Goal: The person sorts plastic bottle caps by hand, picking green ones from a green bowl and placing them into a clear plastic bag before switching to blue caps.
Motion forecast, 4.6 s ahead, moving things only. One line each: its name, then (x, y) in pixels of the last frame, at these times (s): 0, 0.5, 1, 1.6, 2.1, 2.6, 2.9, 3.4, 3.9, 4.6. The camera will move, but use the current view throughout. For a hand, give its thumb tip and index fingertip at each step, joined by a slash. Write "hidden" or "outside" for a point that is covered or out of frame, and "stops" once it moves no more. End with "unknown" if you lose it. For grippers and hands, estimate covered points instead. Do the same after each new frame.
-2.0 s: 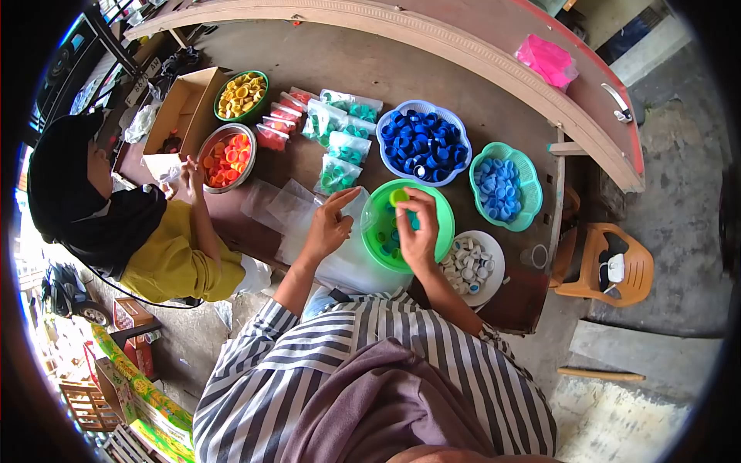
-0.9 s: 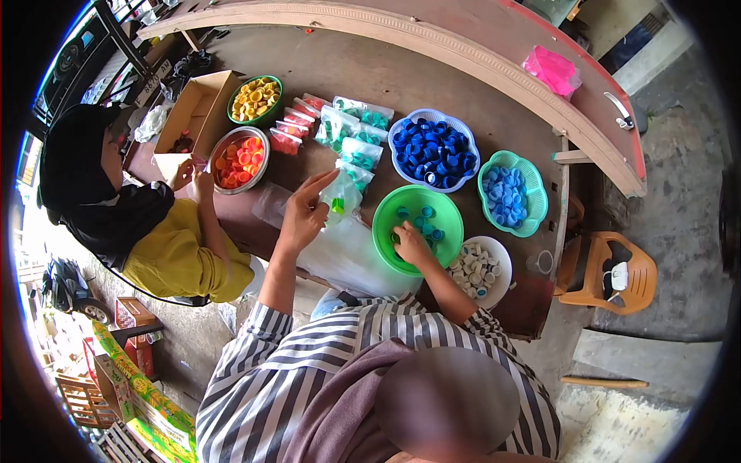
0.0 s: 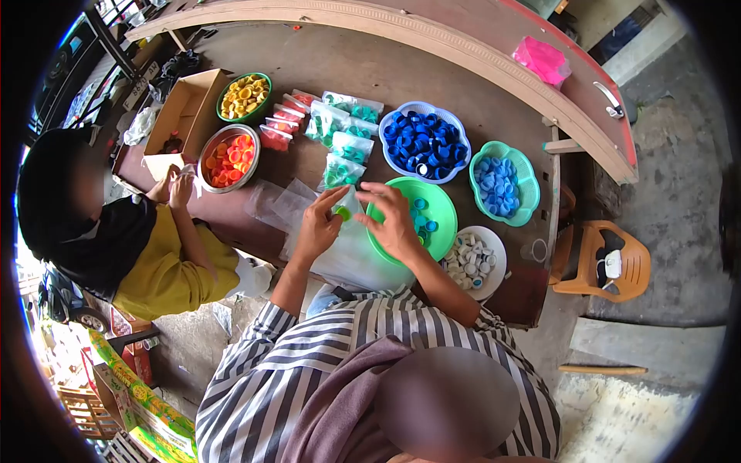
clear plastic bag for green caps: (345, 208) (349, 211) (349, 214) (339, 215) (338, 217) (339, 219) (339, 218) (340, 223) (341, 230) (332, 220)
left hand: (336, 218)/(349, 185) (340, 223)/(355, 191) (345, 227)/(361, 198) (355, 234)/(372, 208) (355, 238)/(373, 211) (355, 243)/(372, 214) (353, 244)/(371, 216) (358, 249)/(375, 222) (364, 254)/(381, 229) (343, 243)/(358, 212)
right hand: (364, 210)/(361, 194) (423, 246)/(414, 237) (419, 242)/(416, 235) (414, 236)/(419, 225) (400, 237)/(394, 233) (424, 224)/(425, 212) (415, 226)/(415, 218) (409, 219)/(410, 217) (424, 223)/(419, 224) (416, 239)/(418, 230)

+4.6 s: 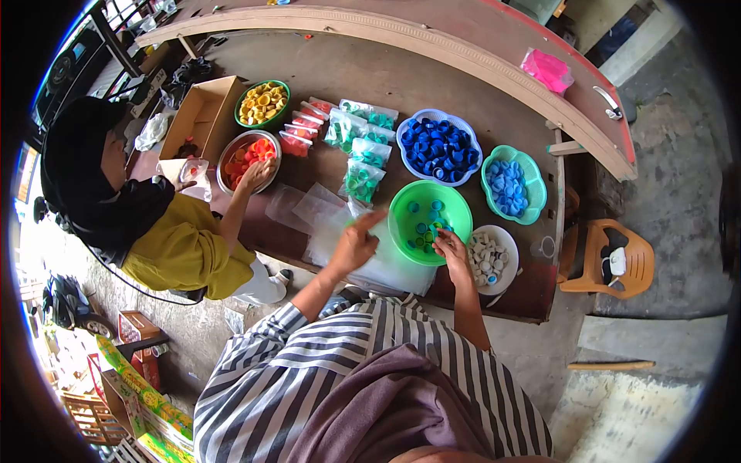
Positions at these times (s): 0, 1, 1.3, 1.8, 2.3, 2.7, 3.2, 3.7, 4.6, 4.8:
clear plastic bag for green caps: (361, 220) (355, 210) (358, 202) (359, 198) (357, 199) (355, 207) (351, 189) (352, 186) (386, 210) (388, 211)
light green bottle cap: hidden hidden hidden hidden (432, 237) (411, 208) hidden hidden hidden hidden
left hand: (372, 241)/(386, 212) (378, 223)/(397, 200) (374, 216)/(392, 194) (377, 211)/(395, 190) (374, 213)/(393, 191) (378, 219)/(396, 197) (331, 187)/(351, 164) (333, 186)/(356, 165) (375, 217)/(397, 194) (371, 212)/(397, 194)
right hand: (436, 238)/(437, 229) (410, 225)/(422, 208) (434, 228)/(440, 220) (435, 229)/(438, 223) (432, 236)/(433, 229) (414, 211)/(420, 202) (422, 241)/(419, 236) (418, 242)/(423, 239) (404, 224)/(412, 194) (388, 225)/(398, 192)

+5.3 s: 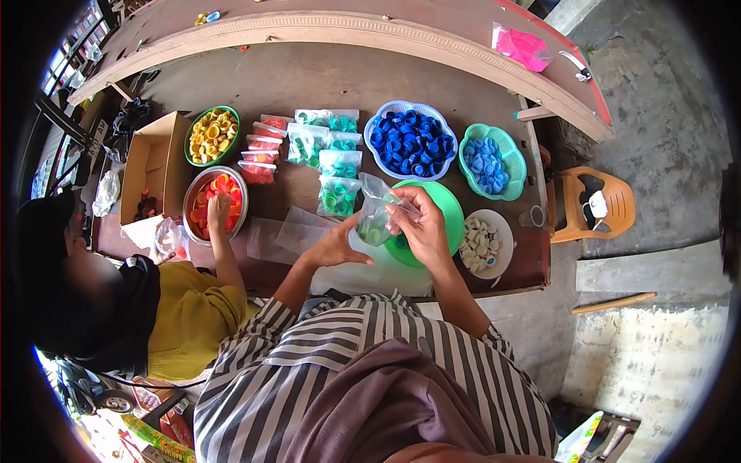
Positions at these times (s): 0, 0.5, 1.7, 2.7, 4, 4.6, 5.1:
clear plastic bag for green caps: (377, 212) (391, 222) (351, 239) (356, 231) (366, 228) (375, 228) (366, 231)
left hand: (371, 265)/(368, 208) (367, 241)/(370, 229) (362, 249)/(359, 218) (350, 230)/(363, 218) (374, 253)/(373, 217) (385, 250)/(385, 214) (371, 245)/(368, 219)
right hand: (389, 208)/(391, 195) (433, 189)/(433, 189) (374, 247)/(377, 242) (415, 245)/(415, 242) (407, 221)/(405, 213) (396, 232)/(398, 226) (404, 223)/(403, 220)

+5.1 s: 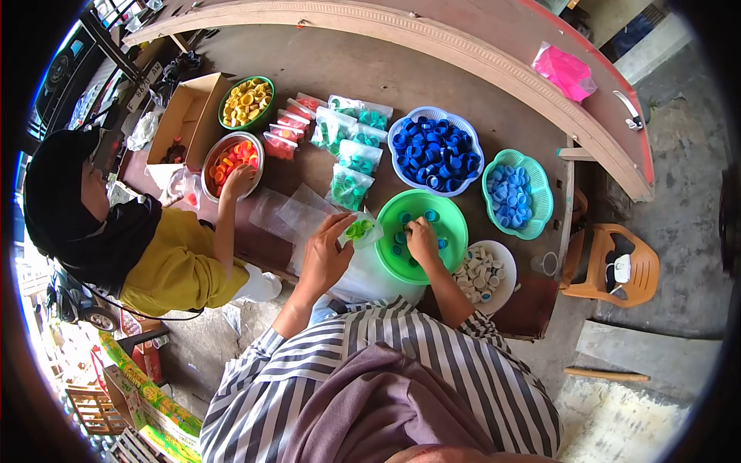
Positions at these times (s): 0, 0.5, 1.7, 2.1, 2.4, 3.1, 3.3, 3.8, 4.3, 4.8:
clear plastic bag for green caps: (361, 229) (369, 234) (367, 235) (369, 234) (372, 234) (347, 221) (349, 237) stops
left hand: (349, 244)/(353, 217) (359, 257)/(367, 222) (360, 257)/(363, 226) (365, 249)/(368, 218) (368, 245)/(373, 214) (331, 235)/(337, 205) (326, 274)/(339, 263) (330, 300)/(342, 297) (341, 265)/(355, 241) (339, 257)/(351, 227)
right hand: (406, 233)/(407, 229) (413, 234)/(415, 234) (406, 245)/(403, 235) (420, 231)/(417, 221) (420, 230)/(420, 215) (415, 229)/(416, 221) (427, 232)/(422, 227) (442, 234)/(438, 226) (426, 257)/(428, 254) (410, 263)/(415, 256)

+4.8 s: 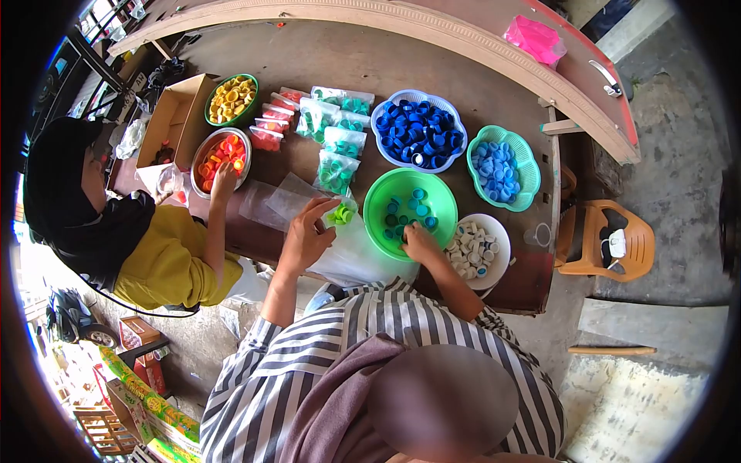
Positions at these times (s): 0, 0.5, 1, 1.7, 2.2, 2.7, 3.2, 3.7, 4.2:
clear plastic bag for green caps: (340, 215) (342, 211) (350, 201) (385, 202) (404, 201) (406, 201) (428, 197) (427, 191) (419, 207)
left hand: (329, 232)/(339, 202) (333, 230)/(340, 196) (336, 215)/(342, 184) (367, 259)/(383, 202) (380, 248)/(387, 229) (377, 259)/(385, 231) (374, 242)/(380, 212) (406, 240)/(407, 184) (392, 246)/(397, 222)
right hand: (402, 243)/(406, 236) (396, 218)/(402, 206) (351, 202)/(347, 177) (404, 191)/(385, 186) (453, 183)/(437, 167) (438, 185)/(444, 166) (473, 195)/(477, 174) (465, 191)/(458, 175) (472, 185)/(468, 179)

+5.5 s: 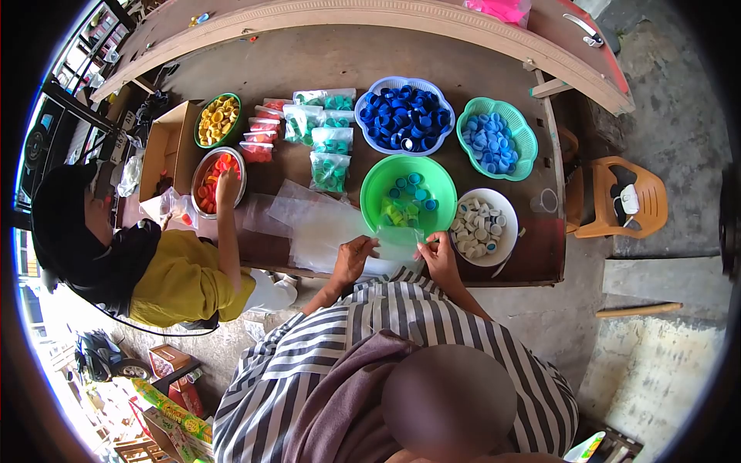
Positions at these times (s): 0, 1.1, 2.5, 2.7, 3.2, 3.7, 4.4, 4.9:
clear plastic bag for green caps: (401, 226) (396, 221) (398, 215) (399, 212) (400, 206) (342, 198) (298, 148) (302, 144)
left hand: (374, 243)/(373, 247) (373, 237)/(370, 238) (385, 217)/(377, 216) (388, 218)/(383, 209) (393, 195)/(387, 181) (324, 177)/(330, 180) (281, 127)/(280, 130) (288, 131)/(279, 128)
right hand: (420, 244)/(424, 241) (412, 243)/(415, 239) (407, 233)/(413, 224) (404, 233)/(412, 222) (415, 192)/(416, 190) (401, 197)/(398, 191) (428, 192)/(426, 189) (429, 193)/(428, 189)

